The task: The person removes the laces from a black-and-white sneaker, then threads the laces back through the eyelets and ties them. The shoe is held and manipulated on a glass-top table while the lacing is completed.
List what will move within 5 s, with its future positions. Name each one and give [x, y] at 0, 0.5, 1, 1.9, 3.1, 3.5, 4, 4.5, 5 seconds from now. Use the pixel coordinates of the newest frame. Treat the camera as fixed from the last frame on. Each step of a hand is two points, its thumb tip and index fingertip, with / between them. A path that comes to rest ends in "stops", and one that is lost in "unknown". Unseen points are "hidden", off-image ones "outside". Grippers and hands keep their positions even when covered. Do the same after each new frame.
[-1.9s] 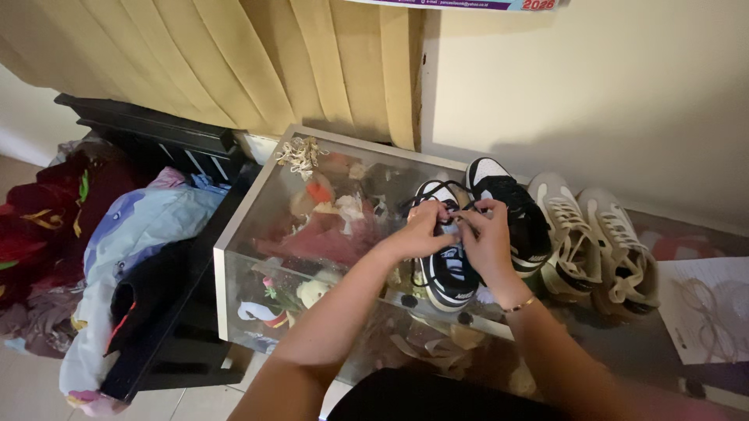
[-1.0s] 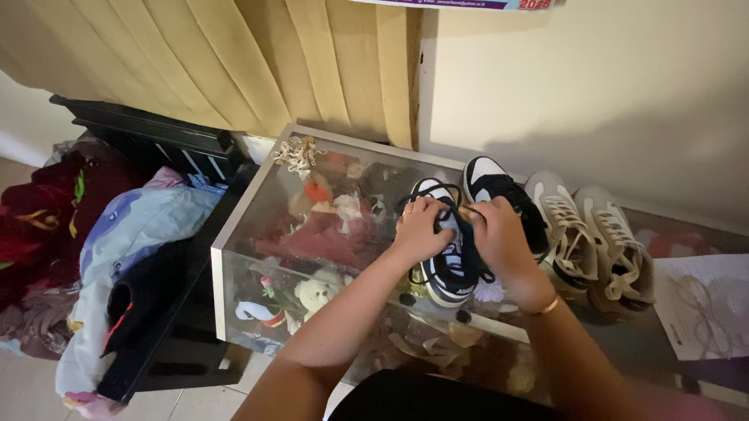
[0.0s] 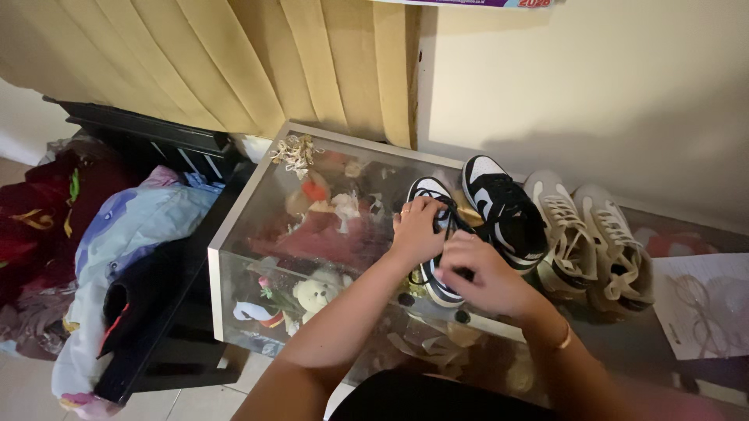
left hand: [448, 232]/[444, 207] [447, 233]/[442, 208] [449, 228]/[423, 203] [441, 226]/[428, 201] [436, 222]/[429, 203] [426, 214]/[419, 213] [426, 213]/[417, 216] [429, 220]/[421, 220] [430, 222]/[430, 214]
right hand: [437, 274]/[453, 274] [467, 229]/[476, 208] [450, 247]/[453, 236] [453, 240]/[462, 226] [456, 256]/[455, 263] [460, 245]/[456, 256] [462, 246]/[456, 255] [469, 247]/[463, 255] [471, 250]/[463, 256]

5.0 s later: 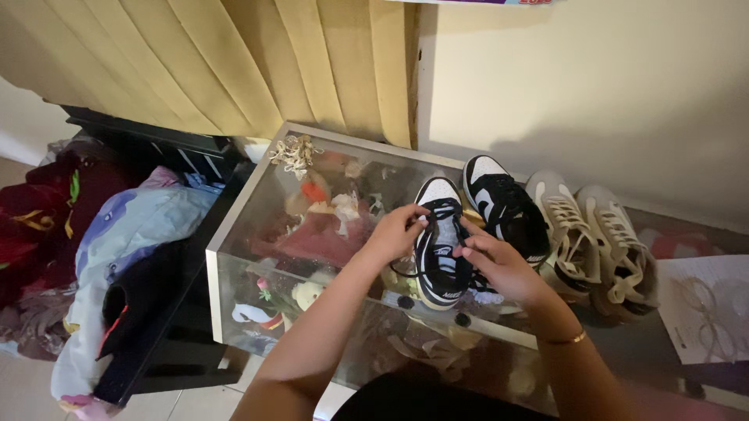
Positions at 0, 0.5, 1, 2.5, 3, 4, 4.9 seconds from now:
left hand: [425, 224]/[425, 215] [425, 224]/[417, 223] [423, 215]/[422, 219] [428, 212]/[433, 223] [431, 209]/[437, 213] [421, 201]/[424, 211] [415, 217]/[416, 213]
right hand: [465, 252]/[458, 258] [464, 251]/[458, 257] [490, 226]/[478, 224] [476, 191]/[471, 165] [452, 215]/[442, 189] [450, 189]/[442, 187] [448, 207]/[449, 195]

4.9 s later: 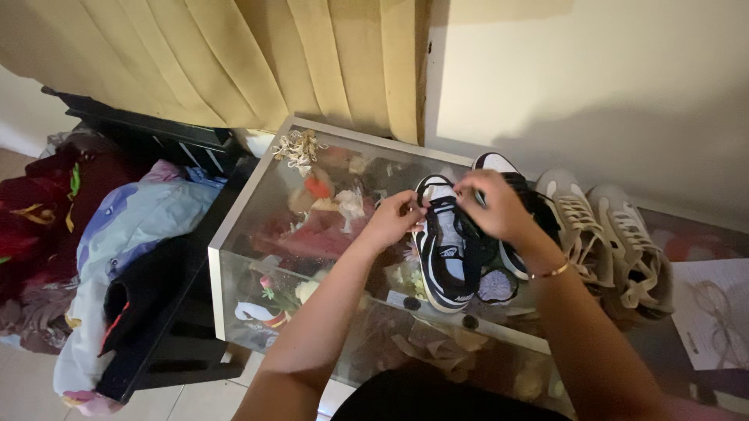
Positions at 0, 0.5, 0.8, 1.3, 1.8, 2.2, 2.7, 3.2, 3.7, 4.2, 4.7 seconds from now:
black shoelace: [441, 201] [440, 205] [437, 207] [434, 206] [440, 207] [446, 212] [442, 211] [448, 213] [448, 213] [458, 212] [457, 217]
left hand: [424, 211]/[425, 207] [428, 212]/[421, 204] [427, 217]/[426, 211] [442, 223]/[430, 213] [439, 227]/[432, 212] [441, 221]/[431, 207] [447, 218]/[435, 211] [443, 219]/[433, 215] stops
right hand: [459, 201]/[460, 189] [448, 224]/[446, 217] [442, 224]/[440, 213] [441, 221]/[440, 213] [447, 216]/[449, 216] [465, 213]/[460, 215] [449, 209]/[452, 215] [450, 216]/[466, 209] [447, 226]/[455, 225] [489, 202]/[475, 206] [462, 223]/[471, 213]

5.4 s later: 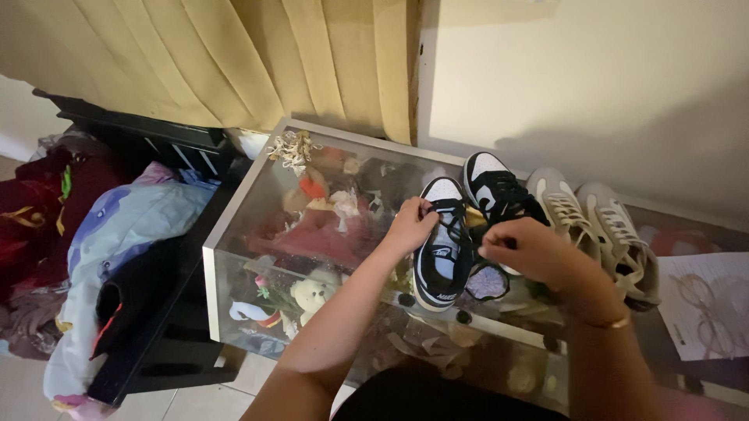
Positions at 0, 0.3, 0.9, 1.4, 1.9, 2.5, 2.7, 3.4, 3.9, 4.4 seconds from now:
black shoelace: [456, 227] [457, 227] [458, 231] [453, 235] [463, 237] [464, 234] [457, 225] [455, 228] [458, 222] [461, 212]
left hand: [435, 215]/[427, 210] [434, 215]/[427, 205] [434, 215]/[429, 209] [435, 217]/[432, 210] [436, 218]/[433, 212] [434, 216]/[436, 211] [435, 217]/[436, 212] [448, 217]/[445, 216] [443, 198]/[438, 213] [457, 196]/[440, 210]
right hand: [481, 253]/[493, 259] [509, 265]/[515, 264] [484, 255]/[492, 253] [472, 271]/[477, 276] [495, 261]/[499, 266] [479, 245]/[480, 235] [469, 232]/[471, 219] [451, 222]/[453, 220] [470, 213]/[466, 224] [474, 212]/[473, 227]

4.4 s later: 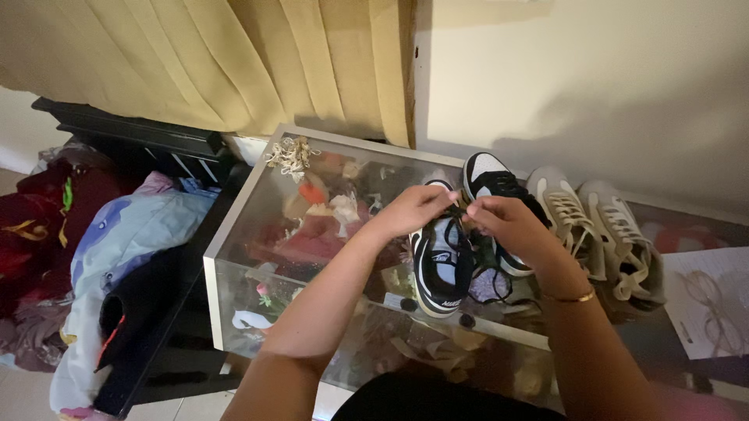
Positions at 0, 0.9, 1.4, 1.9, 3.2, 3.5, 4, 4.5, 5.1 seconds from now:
left hand: [452, 196]/[437, 211] [461, 213]/[456, 213] [442, 203]/[443, 190] [431, 187]/[428, 192] [439, 175]/[432, 156] [450, 217]/[446, 216] [458, 225]/[440, 227] [447, 229]/[443, 221] [433, 227]/[433, 222]
right hand: [470, 211]/[469, 226] [479, 212]/[479, 223] [473, 219]/[472, 231] [482, 220]/[481, 234] [498, 185]/[486, 184] [475, 200]/[467, 201] [465, 219]/[463, 215] [466, 214]/[461, 209] [452, 215]/[451, 211]

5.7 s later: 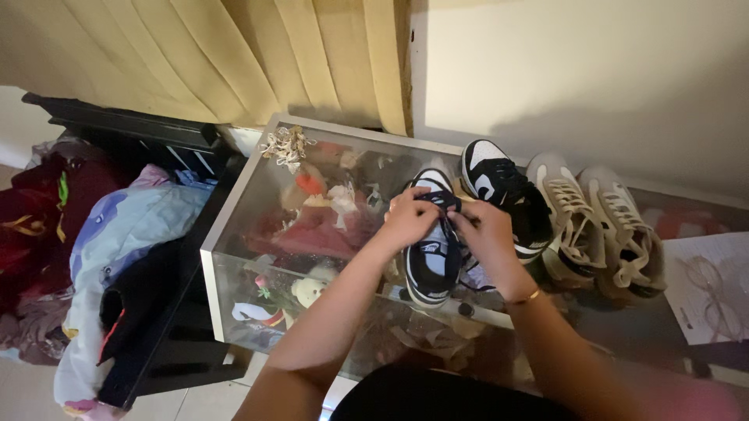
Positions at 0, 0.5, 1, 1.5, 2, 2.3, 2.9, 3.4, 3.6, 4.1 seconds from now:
black-and-white sneaker: [432, 239] [429, 239] [434, 235] [433, 231] [436, 231] [441, 231] [438, 225] stops
left hand: [438, 213]/[439, 211] [438, 212]/[437, 211] [440, 244]/[433, 217] [444, 218]/[428, 203] [429, 218]/[408, 189] [432, 220]/[412, 192] [439, 228]/[418, 192] [431, 227]/[432, 195] stops
right hand: [452, 215]/[455, 210] [448, 228]/[462, 200] [451, 218]/[453, 210] [448, 226]/[447, 228] [460, 223]/[470, 214] [452, 219]/[458, 219] [470, 235]/[484, 224] [462, 256]/[468, 258] [450, 274]/[452, 278] [507, 202]/[500, 212]

